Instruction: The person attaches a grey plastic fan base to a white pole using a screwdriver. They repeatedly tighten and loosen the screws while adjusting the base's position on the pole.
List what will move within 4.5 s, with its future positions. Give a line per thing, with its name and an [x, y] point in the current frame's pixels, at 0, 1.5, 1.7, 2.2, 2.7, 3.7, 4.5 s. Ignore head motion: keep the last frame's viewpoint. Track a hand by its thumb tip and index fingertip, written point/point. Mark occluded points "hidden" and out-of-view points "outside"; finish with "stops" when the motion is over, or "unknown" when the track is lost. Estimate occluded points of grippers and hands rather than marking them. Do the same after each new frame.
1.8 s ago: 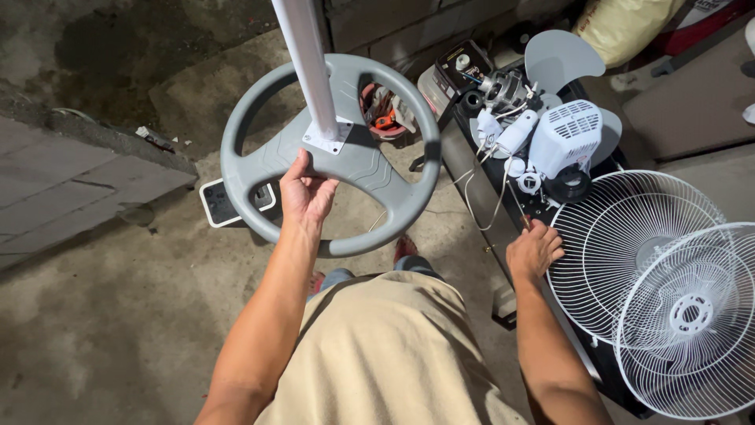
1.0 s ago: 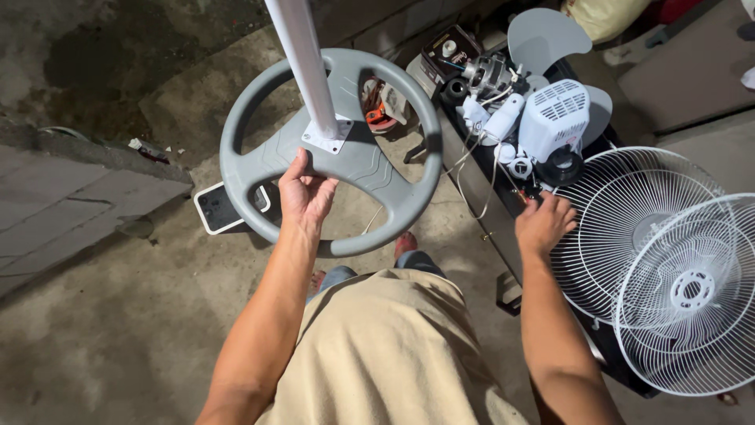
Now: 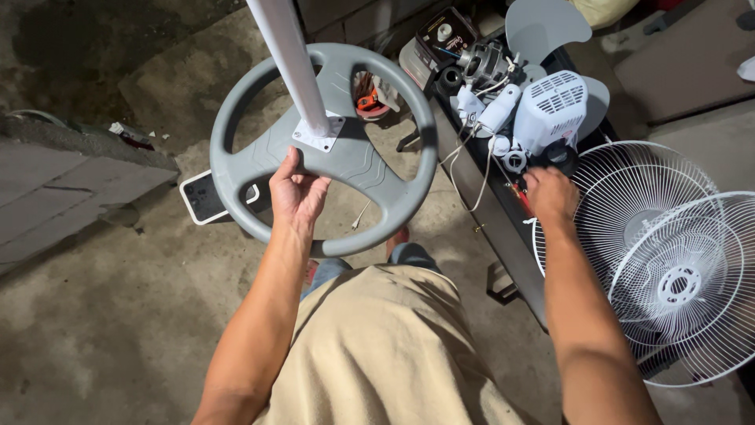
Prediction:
grey fan base with white pole: [321, 141] [319, 140] [322, 139] [322, 139] [322, 138] [328, 134] [295, 126]
small metal screw: hidden hidden hidden hidden [519, 161] [478, 122] [299, 114]
left hand: [289, 148]/[306, 140] [289, 148]/[305, 139] [290, 147]/[306, 139] [291, 146]/[306, 138] [291, 147]/[306, 139] [296, 144]/[312, 134] [263, 144]/[279, 132]
right hand: [526, 175]/[530, 172] [521, 163]/[526, 160] [519, 162]/[527, 162] [520, 157]/[530, 162] [520, 159]/[525, 161] [488, 110]/[493, 109] [303, 109]/[300, 98]

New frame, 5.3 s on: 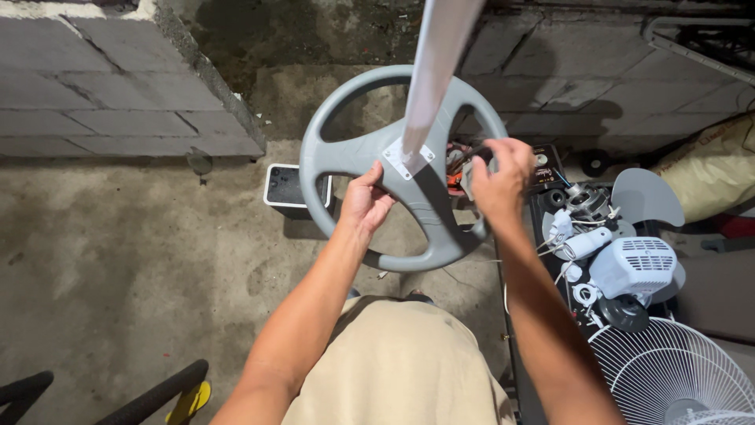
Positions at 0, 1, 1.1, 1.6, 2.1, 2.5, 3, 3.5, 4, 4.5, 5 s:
grey fan base with white pole: [407, 163] [401, 151] [402, 148] [407, 140] [413, 131] [407, 138] [399, 145] [412, 156] [435, 158] [472, 175] [483, 180]
left hand: [375, 161]/[391, 157] [418, 185]/[385, 150] [432, 181]/[401, 143] [426, 172]/[390, 145] [400, 166]/[406, 156] [396, 156]/[396, 164] [388, 169]/[395, 166] [400, 176]/[404, 189] [418, 182]/[422, 184] [453, 194]/[459, 196] [464, 199]/[469, 201]
right hand: [478, 162]/[490, 144] [469, 176]/[477, 168] [470, 177]/[481, 166] [462, 167]/[490, 142] [438, 200]/[448, 164] [402, 244]/[395, 213] [422, 148]/[437, 149] [415, 176]/[441, 140] [437, 190]/[442, 173] [595, 239]/[602, 236] [578, 290]/[583, 285]

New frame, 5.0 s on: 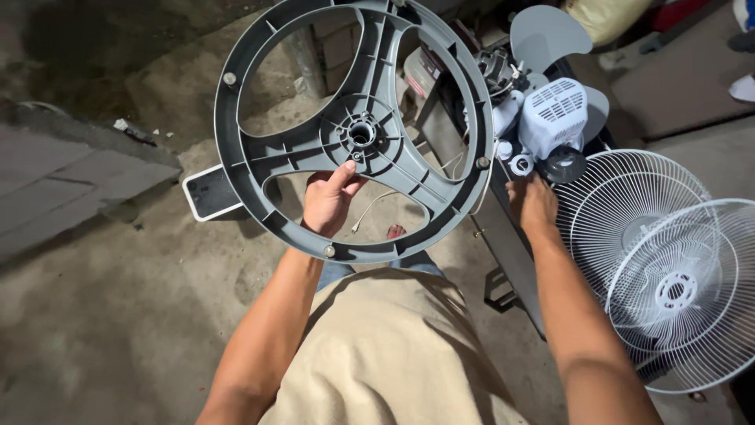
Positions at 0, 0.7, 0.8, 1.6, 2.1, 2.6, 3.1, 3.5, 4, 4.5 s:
grey fan base with white pole: [361, 133] [361, 141] [362, 141] [354, 138] [338, 136] [338, 137] [334, 137] stops
small metal nut: hidden hidden hidden [403, 134] [331, 163] [327, 165] [323, 167] stops
left hand: [350, 164]/[359, 161] [350, 171]/[360, 164] [350, 171]/[359, 162] [346, 168]/[350, 179] [338, 171]/[340, 186] [336, 172]/[339, 183] [330, 172]/[336, 176] stops
right hand: [512, 189]/[515, 184] [518, 193]/[518, 193] [515, 193]/[518, 190] [410, 135]/[408, 129] [347, 167]/[337, 162] [346, 169]/[339, 164] [341, 174]/[327, 168] [337, 175]/[324, 168] [338, 167]/[327, 168] [334, 173]/[332, 166]

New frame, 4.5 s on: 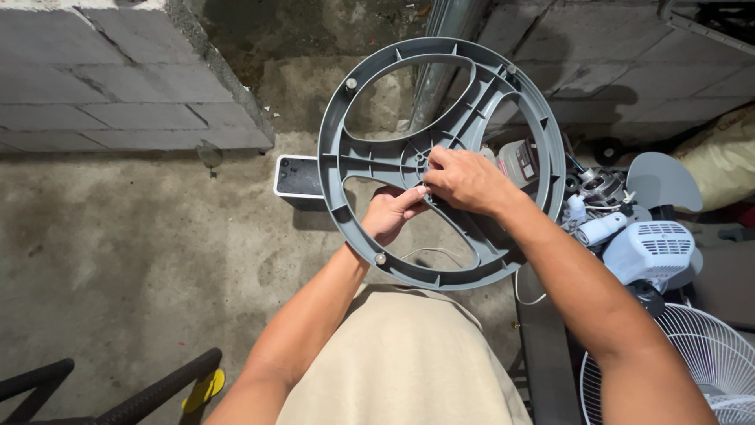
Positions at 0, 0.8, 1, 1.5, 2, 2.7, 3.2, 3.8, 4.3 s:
right hand: [431, 190]/[433, 183] [440, 188]/[432, 183] [435, 189]/[438, 182] [441, 185]/[436, 183] [436, 191]/[441, 184] [445, 183]/[435, 179] [439, 184]/[441, 182] [441, 186]/[442, 185] [467, 173]/[458, 165]

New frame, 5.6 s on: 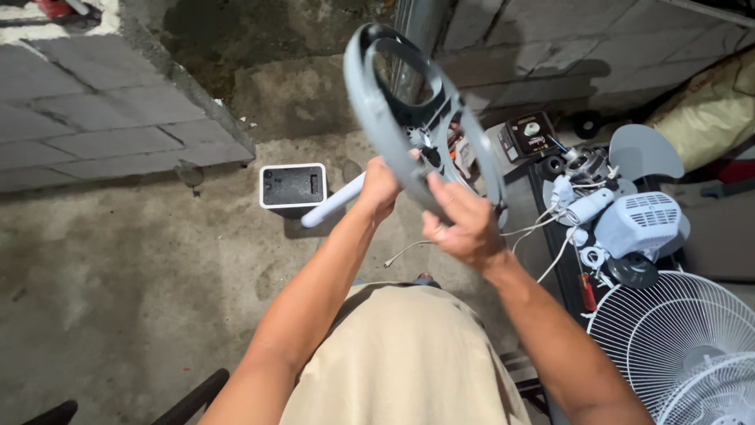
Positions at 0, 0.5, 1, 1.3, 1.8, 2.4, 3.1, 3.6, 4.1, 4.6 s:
grey fan base with white pole: [419, 130] [408, 137] [404, 139] [407, 141] [430, 160] [459, 179] [458, 190] [460, 191] [460, 194] [459, 198]
red-handled screwdriver: [586, 289] [586, 289] [586, 289] [586, 289] [586, 289] [587, 278] [587, 267] [612, 275] [600, 270] [600, 269]
left hand: [415, 153]/[413, 153] [380, 162]/[386, 166] [354, 142]/[346, 130] [375, 132]/[360, 119] [428, 143]/[414, 129] [460, 166]/[451, 144] [455, 179]/[447, 163] [458, 179]/[449, 162] [456, 183]/[447, 165] [455, 186]/[448, 168]
right hand: [431, 213]/[433, 174] [458, 175]/[461, 152] [498, 160]/[496, 155] [510, 162]/[502, 160] [502, 198]/[537, 174] [570, 242]/[578, 238] [571, 275]/[578, 267] [591, 288]/[596, 281] [574, 280]/[584, 288] [563, 278]/[574, 279]

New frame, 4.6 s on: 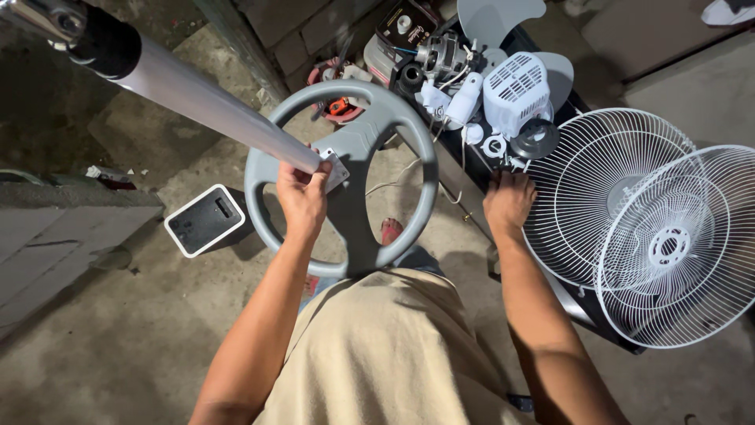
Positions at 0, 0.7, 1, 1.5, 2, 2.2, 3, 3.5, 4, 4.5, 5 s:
grey fan base with white pole: [339, 172] [339, 174] [337, 176] [334, 177] [334, 178] [333, 179] [340, 178] [340, 179] [335, 180] [331, 175] [323, 166]
white plastic ring nut: [494, 145] [494, 145] [494, 145] [494, 145] [487, 142] [488, 142] [542, 130] [534, 129] [526, 126] stops
small metal screw: hidden hidden hidden hidden hidden hidden hidden hidden hidden [492, 142] [366, 124]
left hand: [327, 163]/[310, 148] [324, 167]/[305, 152] [321, 168]/[302, 153] [318, 169]/[300, 154] [317, 169]/[299, 155] [317, 170]/[298, 156] [323, 169]/[305, 155] [322, 169]/[305, 156] [319, 173]/[301, 158] [314, 169]/[294, 153] [312, 162]/[293, 143]
right hand: [492, 180]/[502, 175] [491, 182]/[522, 165] [487, 184]/[514, 156] [485, 175]/[510, 158] [497, 155]/[496, 146] [491, 157]/[489, 148] [544, 147]/[545, 140] [538, 147]/[536, 138] [489, 151]/[496, 150] [492, 149]/[501, 149] [371, 127]/[367, 119]

